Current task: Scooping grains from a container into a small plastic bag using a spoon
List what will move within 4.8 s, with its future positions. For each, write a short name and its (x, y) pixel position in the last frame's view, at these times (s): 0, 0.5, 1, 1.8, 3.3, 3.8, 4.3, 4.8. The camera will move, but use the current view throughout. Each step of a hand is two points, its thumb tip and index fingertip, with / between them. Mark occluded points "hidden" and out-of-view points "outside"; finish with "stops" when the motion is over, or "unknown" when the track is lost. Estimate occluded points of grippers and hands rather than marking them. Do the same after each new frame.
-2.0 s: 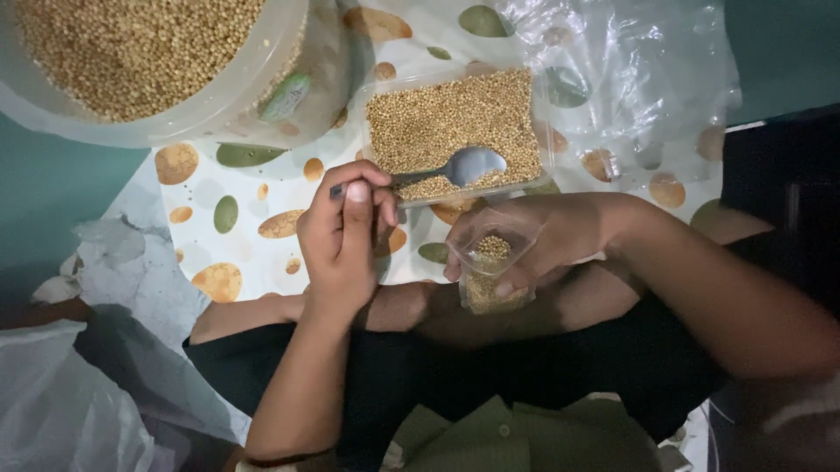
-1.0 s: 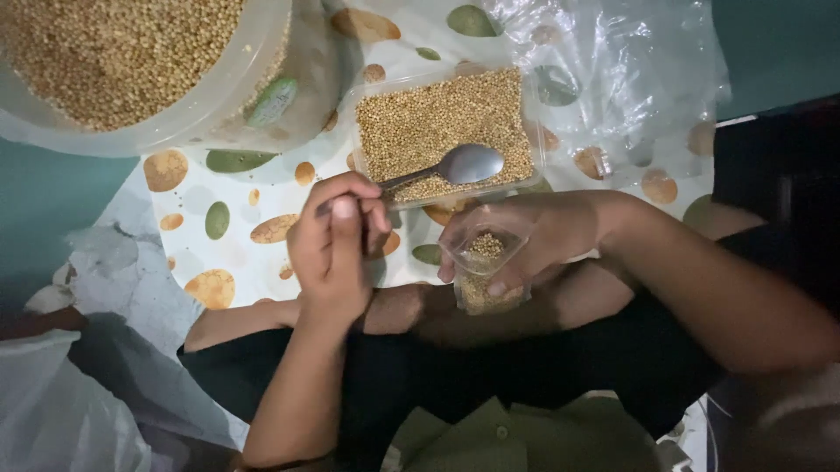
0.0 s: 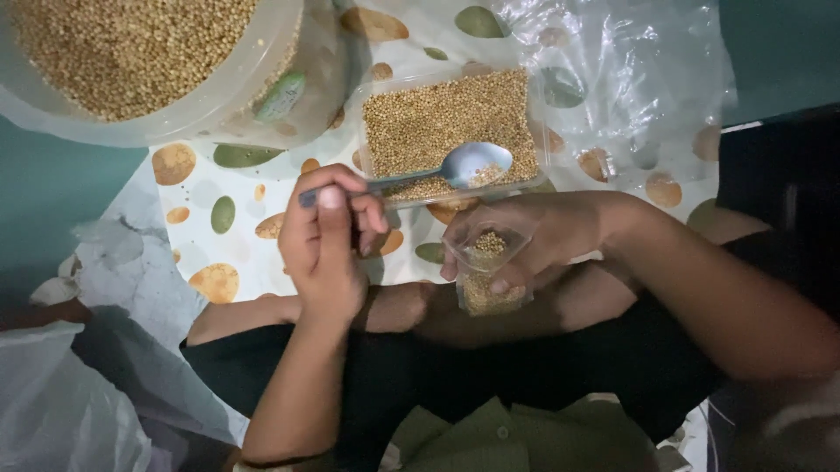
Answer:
metal spoon: (417, 177) (416, 172) (461, 167) (433, 198) (393, 197) (337, 169) (341, 181) (368, 198)
small clear plastic bag of grains: (491, 266) (490, 264) (490, 265) (518, 260) (489, 273) (487, 277) stops
left hand: (325, 191)/(357, 185) (326, 203)/(364, 192) (390, 187)/(424, 177) (331, 218)/(373, 212) (287, 203)/(336, 204) (252, 182)/(296, 183) (255, 173)/(300, 179) (258, 202)/(309, 205)
right hand: (492, 302)/(447, 263) (490, 296)/(449, 259) (497, 304)/(435, 248) (519, 289)/(468, 252) (486, 300)/(436, 248) (481, 303)/(437, 247) (476, 303)/(433, 258) (477, 297)/(426, 254)

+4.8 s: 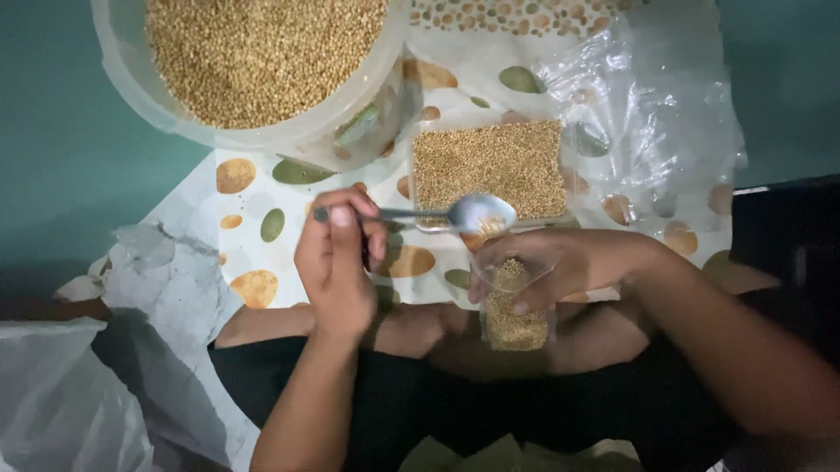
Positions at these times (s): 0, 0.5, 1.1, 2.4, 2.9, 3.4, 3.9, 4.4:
metal spoon: (424, 214) (393, 190) (411, 192) (430, 198) (446, 193) (444, 197) (454, 206) (472, 193)
left hand: (332, 207)/(371, 215) (317, 199)/(353, 202) (347, 186)/(379, 195) (354, 203)/(390, 208) (384, 195)/(414, 200) (370, 196)/(400, 199) (372, 208)/(408, 211) (407, 194)/(440, 197)

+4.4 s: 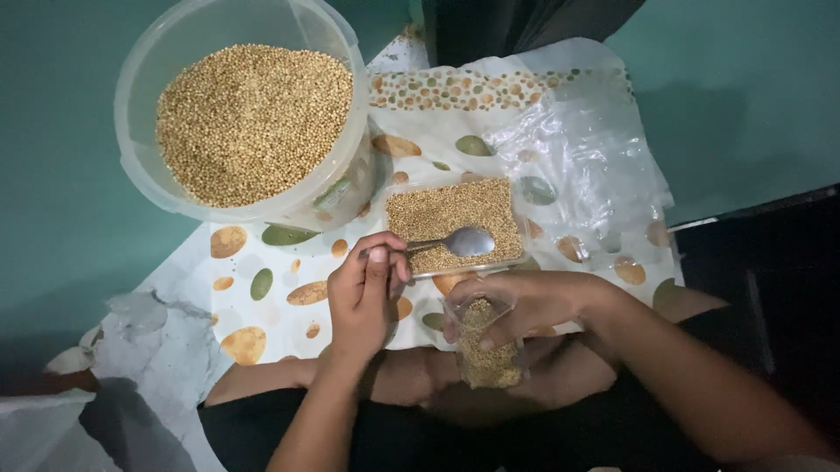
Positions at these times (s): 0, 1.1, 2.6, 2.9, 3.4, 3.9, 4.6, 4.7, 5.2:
metal spoon: (433, 244) (421, 276) (408, 234) (414, 241) (411, 246) (417, 248) (434, 242) (435, 244) (428, 246)
small clear plastic bag of grains: (487, 340) (488, 343) (480, 325) (481, 327) (481, 328) (483, 328) (482, 329) (482, 329) (500, 327)
left hand: (377, 248)/(406, 249) (351, 274)/(384, 279) (354, 237)/(383, 239) (362, 239)/(389, 242) (346, 245)/(375, 246) (349, 262)/(383, 258) (383, 245)/(410, 243) (382, 245)/(408, 244) (361, 252)/(387, 251)
right hand: (478, 352)/(433, 311) (480, 347)/(431, 312) (480, 358)/(448, 305) (479, 360)/(445, 302) (475, 361)/(447, 307) (477, 352)/(445, 301) (471, 355)/(441, 303) (472, 356)/(439, 302) (490, 344)/(458, 296)

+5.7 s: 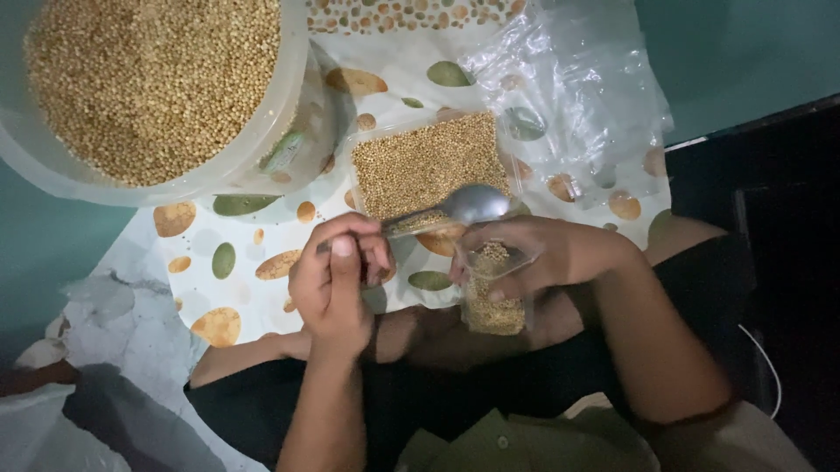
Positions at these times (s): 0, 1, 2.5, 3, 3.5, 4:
metal spoon: (423, 212) (438, 206) (454, 211) (432, 208) (416, 209) (446, 241)
small clear plastic bag of grains: (497, 287) (513, 282) (517, 289) stops
left hand: (340, 239)/(377, 226) (376, 224)/(407, 212) (412, 238)/(441, 218) (374, 225)/(400, 217) (352, 221)/(379, 217) (368, 257)/(400, 253)
right hand: (485, 312)/(452, 258) (507, 297)/(472, 257) (498, 306)/(461, 265) (500, 300)/(465, 262) (508, 298)/(476, 257) (496, 308)/(464, 266)

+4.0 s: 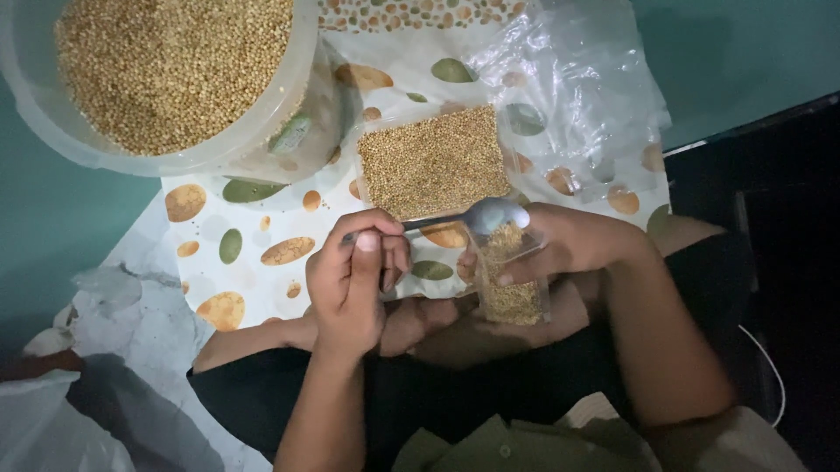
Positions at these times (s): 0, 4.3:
metal spoon: (444, 220) (414, 192)
left hand: (368, 233)/(399, 231) (510, 331)/(479, 257)
right hand: (493, 292)/(463, 252) outside

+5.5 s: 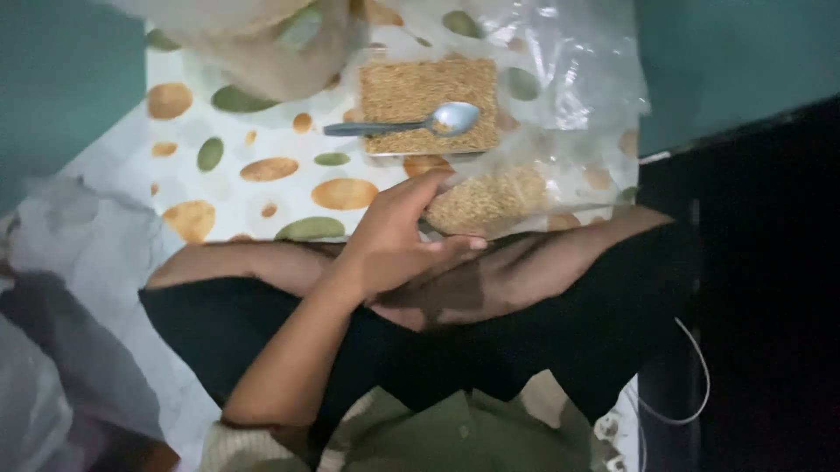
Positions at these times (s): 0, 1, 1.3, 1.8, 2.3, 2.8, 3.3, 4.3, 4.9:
metal spoon: (408, 126) (408, 126) (408, 126) (412, 130) (409, 129) (397, 129) (392, 145) (395, 126) (384, 139)
small clear plastic bag of grains: (499, 197) (497, 218) (459, 225) (435, 205) (445, 208) stops
left hand: (488, 253)/(472, 179) (443, 283)/(443, 243) (340, 176)/(332, 161) (349, 134)/(348, 116) (355, 130)/(374, 120) (334, 126)/(358, 134) (312, 146)/(338, 155) (336, 122)/(362, 128) (302, 132)/(331, 145)
right hand: (712, 335)/(703, 328) (474, 261)/(440, 218) (443, 265)/(419, 230) (420, 243)/(404, 211) (434, 240)/(410, 212) (433, 238)/(409, 207) (440, 226)/(417, 211) (432, 246)/(407, 203) (437, 245)/(408, 197)

